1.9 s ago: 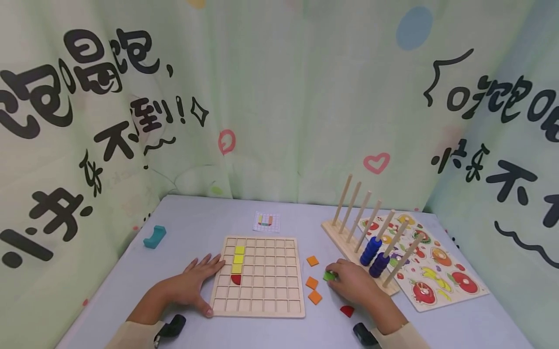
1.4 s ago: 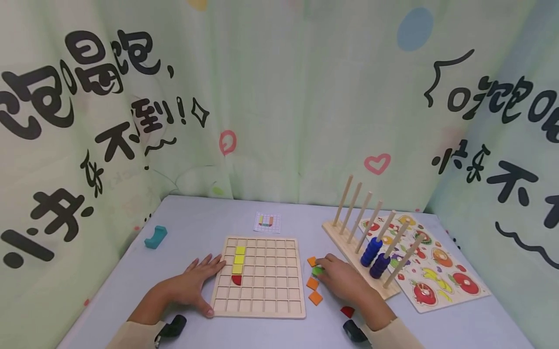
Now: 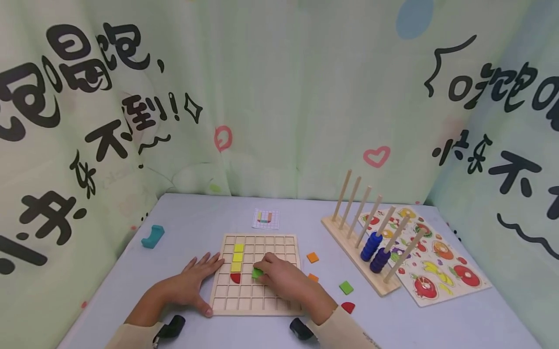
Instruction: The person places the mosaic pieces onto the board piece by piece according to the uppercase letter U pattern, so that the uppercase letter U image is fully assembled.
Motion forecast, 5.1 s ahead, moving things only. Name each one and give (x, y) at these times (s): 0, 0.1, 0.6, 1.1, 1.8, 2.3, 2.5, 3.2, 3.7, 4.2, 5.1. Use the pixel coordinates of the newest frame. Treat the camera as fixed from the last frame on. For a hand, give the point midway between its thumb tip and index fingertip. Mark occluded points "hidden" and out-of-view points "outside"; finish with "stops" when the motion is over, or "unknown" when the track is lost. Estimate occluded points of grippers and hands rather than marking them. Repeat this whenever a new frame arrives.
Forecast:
green square tile: (257, 273) (254, 274) (248, 277) stops
right hand: (264, 271) (262, 272) (256, 274) (254, 276) (253, 276) (254, 276) (257, 276) (292, 277) (322, 276) (340, 283) (344, 284)

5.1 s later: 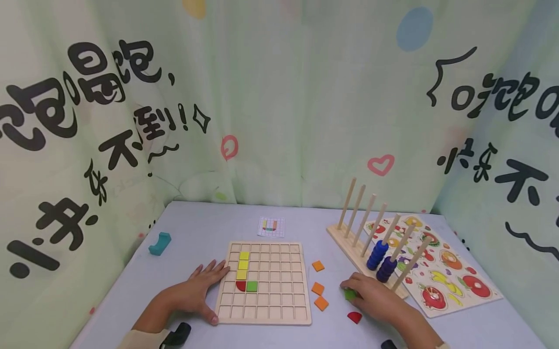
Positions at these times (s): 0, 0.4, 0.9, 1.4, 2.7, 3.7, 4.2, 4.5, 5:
green square tile: (350, 294) (346, 292) (335, 288) (322, 284) (281, 285) (265, 285) stops
right hand: (350, 293) (347, 291) (337, 286) (324, 282) (285, 283) (269, 284) stops

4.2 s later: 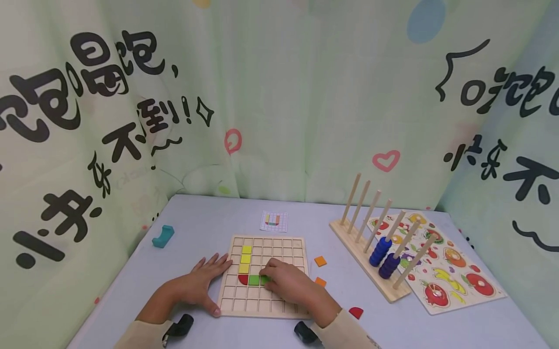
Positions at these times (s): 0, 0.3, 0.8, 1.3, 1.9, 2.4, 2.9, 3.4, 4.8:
right hand: (269, 278) (269, 278) (270, 278) (271, 278) (281, 279) (303, 284) (329, 285) (346, 293) (357, 299)

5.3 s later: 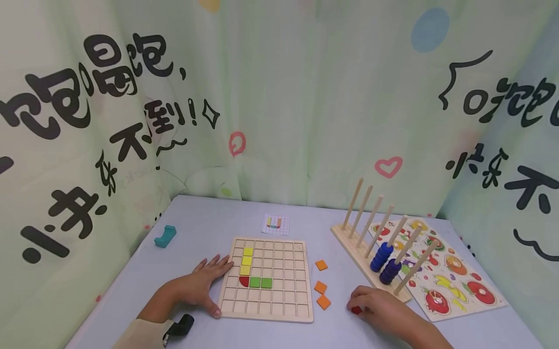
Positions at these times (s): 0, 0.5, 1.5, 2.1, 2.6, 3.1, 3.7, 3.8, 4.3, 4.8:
red quarter-circle tile: (356, 309) (357, 307) (343, 291) (330, 286) (316, 284) (304, 283) (294, 281) (291, 281) (283, 280) (277, 280)
right hand: (358, 310) (358, 309) (343, 291) (332, 286) (318, 284) (307, 283) (296, 281) (294, 281) (284, 281) (280, 281)

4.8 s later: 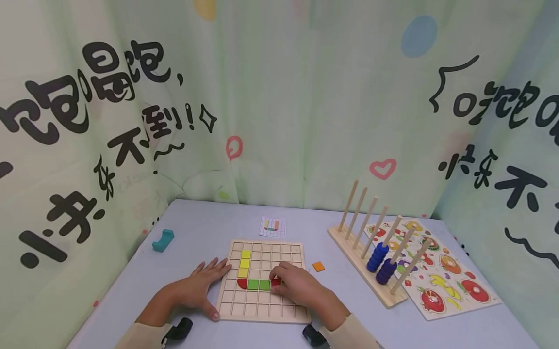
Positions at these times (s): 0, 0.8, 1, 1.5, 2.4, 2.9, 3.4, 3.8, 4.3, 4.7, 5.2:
orange square tile: (317, 288) (317, 288) (317, 288) (317, 288) (317, 288) (316, 287) (315, 285) (316, 284) (307, 279) (295, 276) (286, 276)
right hand: (278, 283) (278, 284) (278, 284) (285, 282) (319, 287) (321, 287) (323, 283) (320, 280) (312, 275) (300, 273) (290, 273)

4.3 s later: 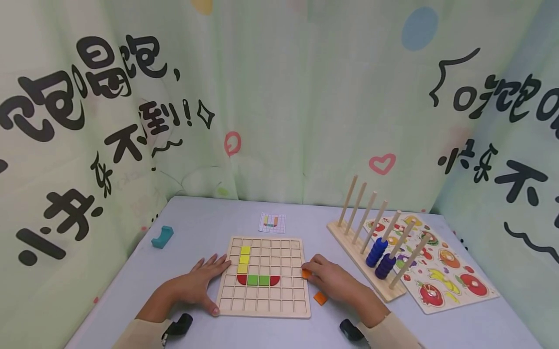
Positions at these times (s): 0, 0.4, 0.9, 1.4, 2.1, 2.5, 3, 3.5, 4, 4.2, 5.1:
orange square tile: (307, 274) (294, 272) (286, 272) (280, 271) stops
right hand: (311, 271) (299, 269) (290, 269) (285, 268) (282, 267) (281, 267) (281, 267) (287, 268) (304, 273) (310, 275) (325, 286)

